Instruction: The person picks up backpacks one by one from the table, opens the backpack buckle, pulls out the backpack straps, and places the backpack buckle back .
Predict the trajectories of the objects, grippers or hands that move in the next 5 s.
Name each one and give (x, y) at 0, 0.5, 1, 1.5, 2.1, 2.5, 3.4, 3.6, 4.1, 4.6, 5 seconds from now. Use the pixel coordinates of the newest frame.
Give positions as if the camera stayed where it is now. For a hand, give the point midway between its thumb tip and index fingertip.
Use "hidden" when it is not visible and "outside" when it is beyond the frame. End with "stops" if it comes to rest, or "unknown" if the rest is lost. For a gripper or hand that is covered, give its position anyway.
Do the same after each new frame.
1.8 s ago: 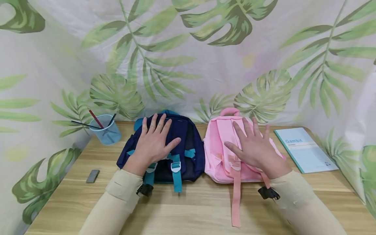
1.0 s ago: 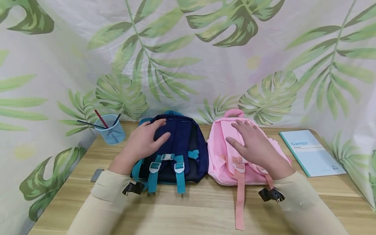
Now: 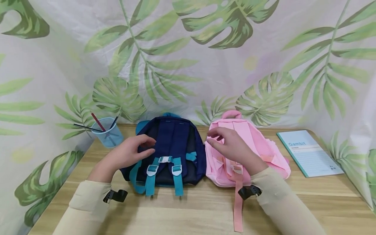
left hand: (149, 147) (148, 151) (151, 157) (155, 160) stops
right hand: (201, 138) (188, 141) (172, 151) (163, 157) (162, 160) (163, 160) (164, 158) (163, 156) (164, 153) (170, 158) (171, 159)

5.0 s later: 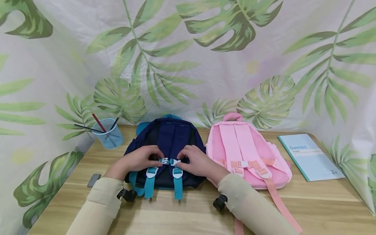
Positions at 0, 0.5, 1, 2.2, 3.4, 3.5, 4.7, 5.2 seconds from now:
teal chest strap with white buckle: (165, 161) (163, 159) (159, 153) (157, 149) stops
left hand: (157, 161) (155, 160) (150, 154) (147, 152) (148, 151) stops
right hand: (171, 161) (171, 159) (162, 156) (159, 151) (157, 149) (156, 149) (158, 148) (155, 148)

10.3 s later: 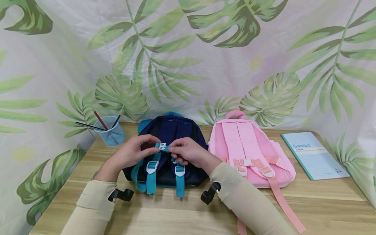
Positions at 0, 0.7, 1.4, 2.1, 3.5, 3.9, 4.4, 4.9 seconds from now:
left hand: (153, 146) (156, 148) (156, 154) (156, 156) (155, 145) stops

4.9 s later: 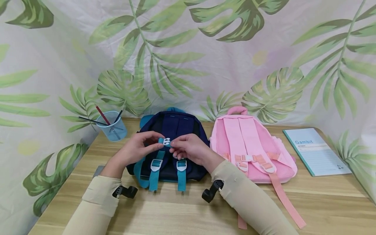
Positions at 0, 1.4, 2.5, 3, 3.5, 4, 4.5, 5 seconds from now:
left hand: (157, 142) (160, 150) (161, 152) (160, 139) stops

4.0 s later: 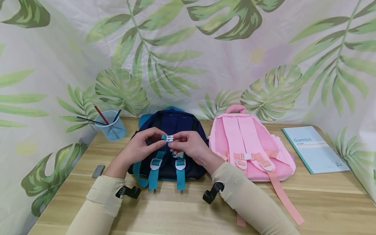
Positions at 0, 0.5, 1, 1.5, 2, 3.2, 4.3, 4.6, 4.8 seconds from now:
teal chest strap with white buckle: (168, 138) (167, 139) (166, 138) (166, 137) (168, 137) (177, 135) (191, 150) stops
left hand: (160, 140) (160, 140) (159, 141) (159, 149) stops
right hand: (163, 142) (162, 141) (162, 139) (163, 138) (164, 138) (176, 135) (194, 152) (194, 152) (197, 150)

